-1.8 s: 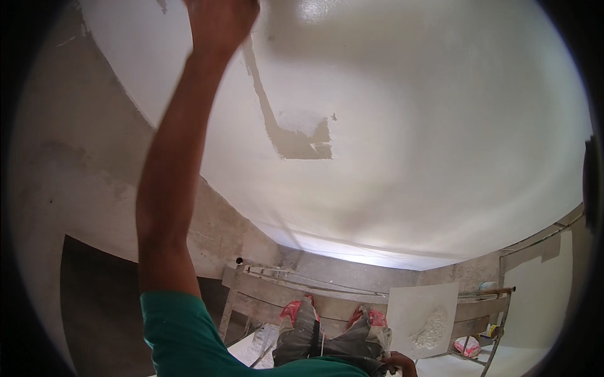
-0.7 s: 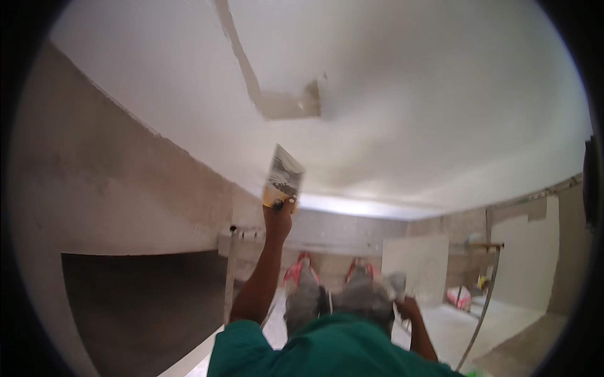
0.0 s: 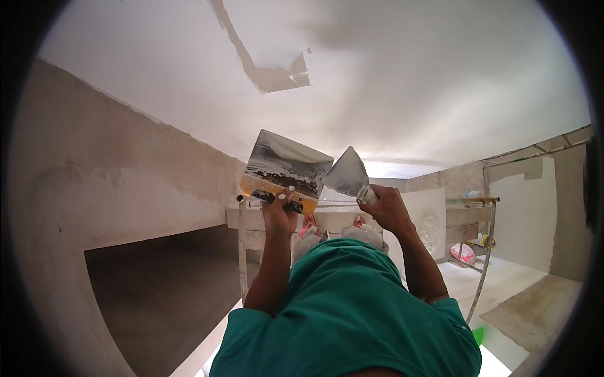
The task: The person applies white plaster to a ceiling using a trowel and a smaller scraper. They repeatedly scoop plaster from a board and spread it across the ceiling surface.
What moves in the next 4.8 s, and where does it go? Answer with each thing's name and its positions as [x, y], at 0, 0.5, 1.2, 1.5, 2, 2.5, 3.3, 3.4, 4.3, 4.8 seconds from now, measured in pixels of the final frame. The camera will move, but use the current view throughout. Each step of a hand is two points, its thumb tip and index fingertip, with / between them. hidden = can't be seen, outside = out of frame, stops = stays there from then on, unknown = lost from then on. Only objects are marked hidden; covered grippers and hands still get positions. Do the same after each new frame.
wide steel trowel with orange and black grip: [287, 172] [287, 171] [328, 181] [278, 139] [270, 67] outside hidden hidden [270, 115] [293, 177]
small triangular metal scraper: [349, 177] [348, 178] [359, 170] [353, 166] [380, 197] [390, 195] [384, 198] [382, 201] [410, 211] [379, 196]
left hand: [290, 193]/[277, 173] [290, 191]/[279, 173] [327, 199]/[332, 175] [265, 155]/[275, 131] unknown
right hand: [360, 201]/[365, 194] [359, 203]/[363, 196] [373, 197]/[377, 189] [360, 195]/[365, 190] [377, 221]/[380, 219] [389, 218]/[392, 218] [384, 223]/[388, 224] [382, 226]/[386, 226] [409, 234]/[412, 233] [386, 220]/[388, 215]

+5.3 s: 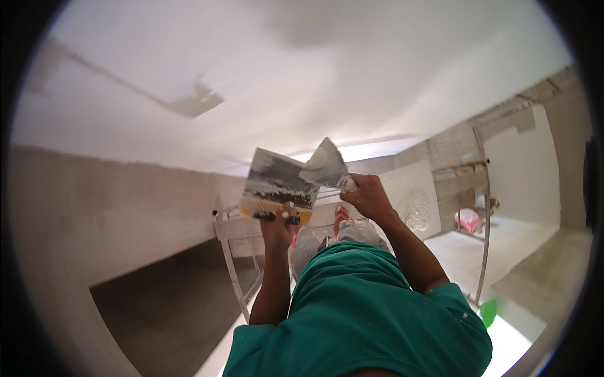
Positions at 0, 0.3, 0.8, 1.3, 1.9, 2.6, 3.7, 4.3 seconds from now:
wide steel trowel with orange and black grip: [279, 186] [272, 184] [241, 212] [270, 185] [320, 172] [322, 178] [318, 181] [276, 165]
small triangular metal scraper: [327, 167] [331, 169] [382, 245] [399, 281] [419, 292] [425, 290] [431, 282] [447, 221]
left hand: [286, 209]/[276, 195] [270, 200]/[270, 189] [240, 214]/[239, 212] [266, 187]/[264, 186] [311, 178]/[309, 173] [313, 182]/[312, 177] [308, 187]/[308, 181] [272, 180]/[273, 165]
right hand: [341, 195]/[343, 184] [341, 202]/[345, 188] [368, 261]/[377, 260] [382, 283]/[380, 286] [408, 290]/[407, 292] [416, 289]/[414, 290] [420, 284]/[419, 286] [433, 232]/[440, 228]

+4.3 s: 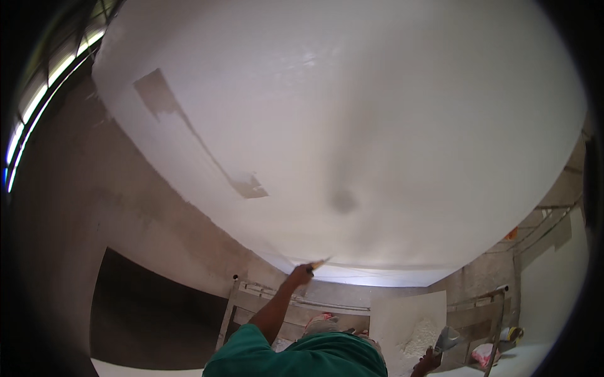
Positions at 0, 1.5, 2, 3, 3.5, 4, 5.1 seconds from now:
wide steel trowel with orange and black grip: [318, 265] hidden [210, 161] [218, 166] [222, 168] [179, 129] [241, 236]
small triangular metal scraper: [446, 340] [364, 308] [375, 309] [362, 307] [372, 310] [365, 299] [304, 264]
left hand: [311, 275]/[316, 264] [136, 61]/[136, 45] [211, 174]/[208, 155] [168, 89]/[168, 73] [223, 176]/[224, 163] [170, 130]/[167, 116] [240, 245]/[237, 235]
right hand: [430, 349]/[439, 346] [350, 319]/[353, 321] [359, 321]/[364, 322] [350, 320]/[354, 321] [362, 322]/[366, 322] [356, 314]/[361, 312] [299, 279]/[307, 275]

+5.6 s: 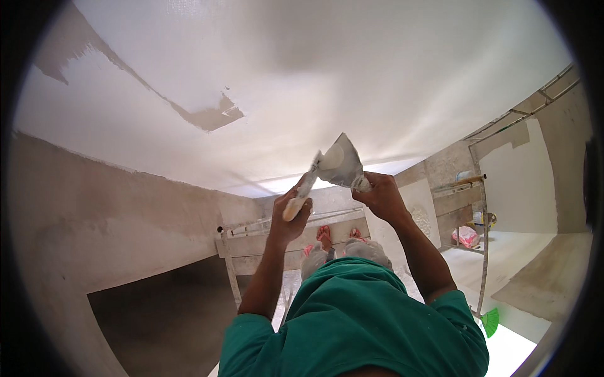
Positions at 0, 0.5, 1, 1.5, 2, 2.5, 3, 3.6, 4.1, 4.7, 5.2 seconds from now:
wide steel trowel with orange and black grip: [304, 187] [256, 200] [250, 231] [264, 196] [308, 234] [329, 234] [340, 242] [384, 216] [397, 211] [388, 231] [387, 230]
small triangular metal scraper: [343, 164] [359, 156] [373, 221] [366, 250] [357, 297] [357, 304] [343, 307] [373, 290] [403, 259] stops
left hand: [304, 204]/[303, 185] [262, 210]/[258, 212] [259, 232]/[254, 236] [267, 201]/[265, 203] [305, 233]/[305, 234] [324, 242]/[318, 242] [340, 240]/[332, 243] [380, 212]/[385, 213] [395, 209]/[398, 211] [389, 226]/[390, 228] [388, 227]/[389, 231]
right hand: [354, 191]/[357, 183] [360, 179]/[366, 177] [374, 238]/[379, 236] [367, 268]/[375, 263] [346, 308]/[354, 306] [345, 313]/[351, 313] [330, 312]/[333, 312] [364, 287]/[365, 288] [394, 260]/[393, 262] stops

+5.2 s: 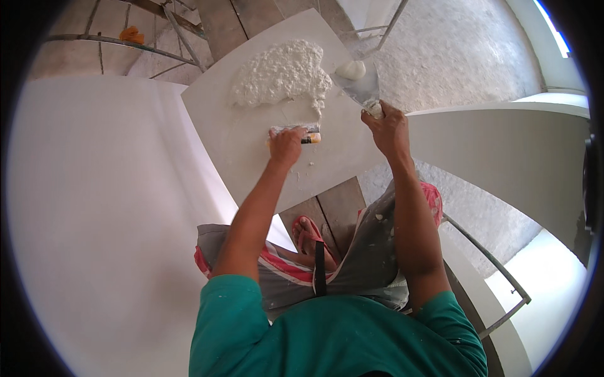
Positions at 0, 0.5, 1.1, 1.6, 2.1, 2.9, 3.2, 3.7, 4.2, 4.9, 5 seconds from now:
wide steel trowel with orange and black grip: [298, 134] [283, 109] [261, 116] [294, 111] [309, 111] [265, 103] [300, 126] [277, 114] [280, 120] [206, 143] [163, 175]
small triangular metal scraper: [360, 84] [352, 87] [343, 93] [358, 90] [356, 88] [329, 103] [338, 107] [357, 91] [362, 94] [289, 102] [246, 97]
left hand: [293, 135]/[301, 127] [280, 116]/[284, 114] [257, 132]/[257, 120] [288, 116]/[294, 109] [304, 118]/[311, 113] [269, 124]/[269, 109] [296, 141]/[307, 118] [273, 123]/[280, 112] [276, 138]/[275, 132] [208, 170]/[202, 135] [163, 199]/[152, 167]
right hand: [365, 116]/[370, 113] [362, 117]/[367, 113] [357, 123]/[362, 119] [368, 121]/[373, 117] [368, 121]/[373, 118] [348, 132]/[349, 118] [353, 135]/[351, 117] [370, 123]/[375, 115] [372, 125]/[377, 118] [327, 150]/[332, 116] [295, 173]/[307, 123]

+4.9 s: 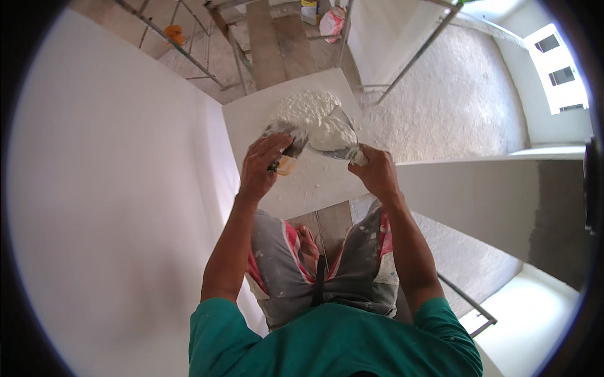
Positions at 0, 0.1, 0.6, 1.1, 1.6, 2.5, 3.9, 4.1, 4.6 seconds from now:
wide steel trowel with orange and black grip: [286, 146] [253, 155] [190, 304] [242, 345] outside hidden hidden hidden hidden
small triangular metal scraper: [337, 138] [330, 130] [215, 213] [94, 262] [69, 340] hidden [237, 221] [274, 221] [287, 206]
left hand: [277, 163]/[289, 141] [242, 172]/[250, 148] [200, 316]/[196, 309] [256, 349]/[248, 345] outside unknown
right hand: [351, 165]/[355, 150] [346, 165]/[351, 148] [250, 259]/[264, 231] [131, 296]/[126, 282] [97, 366]/[90, 356] unknown

